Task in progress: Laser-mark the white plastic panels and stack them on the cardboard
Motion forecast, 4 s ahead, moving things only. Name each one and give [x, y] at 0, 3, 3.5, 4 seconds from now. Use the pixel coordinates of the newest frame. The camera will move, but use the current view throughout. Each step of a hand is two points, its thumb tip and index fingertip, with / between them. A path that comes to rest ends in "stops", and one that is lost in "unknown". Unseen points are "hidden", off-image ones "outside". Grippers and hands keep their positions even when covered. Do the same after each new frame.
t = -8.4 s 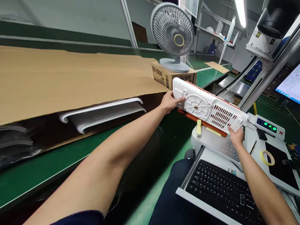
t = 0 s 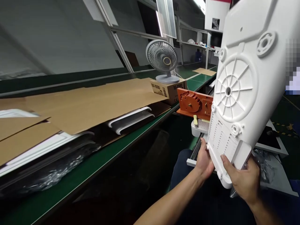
white plastic panel: [244, 88] [210, 166] [202, 135] [200, 111]
left hand: [206, 136]/[221, 139] [168, 134]/[163, 135] unknown

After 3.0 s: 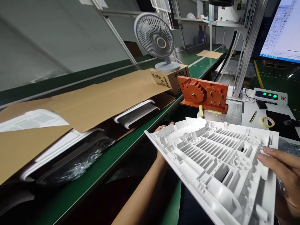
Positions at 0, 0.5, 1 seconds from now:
white plastic panel: [218, 162] [205, 134] [205, 101]

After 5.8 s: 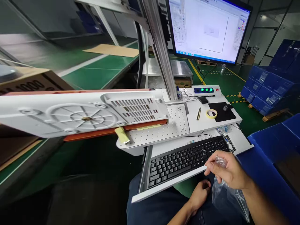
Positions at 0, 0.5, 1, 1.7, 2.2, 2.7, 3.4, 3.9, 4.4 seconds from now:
clear plastic bag: [229, 194] [229, 182] [221, 179] [216, 178] [211, 177] [216, 172] [220, 182] [213, 185] [218, 181]
left hand: [212, 189]/[212, 188] [209, 191]/[209, 188] [202, 180]/[202, 175] [204, 194]/[205, 190] [203, 193]/[206, 186] [206, 188]/[202, 179] unknown
right hand: [206, 164]/[206, 168] [213, 154]/[213, 159] [212, 154]/[211, 157] [208, 159]/[210, 158] [204, 156]/[206, 156] [210, 155]/[212, 153] [215, 160]/[215, 159] [203, 162]/[206, 162] [208, 158]/[210, 159]

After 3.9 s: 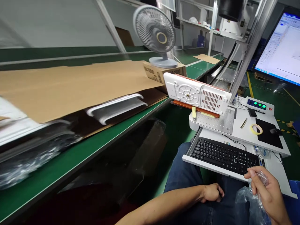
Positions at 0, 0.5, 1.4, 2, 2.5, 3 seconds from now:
clear plastic bag: [251, 200] [256, 201] [248, 195] [228, 161] [225, 135] [220, 123]
right hand: [250, 171]/[247, 173] [254, 171]/[251, 173] [247, 172]/[247, 173] [231, 149]/[234, 147] [220, 111]/[231, 108] [217, 105]/[222, 107]

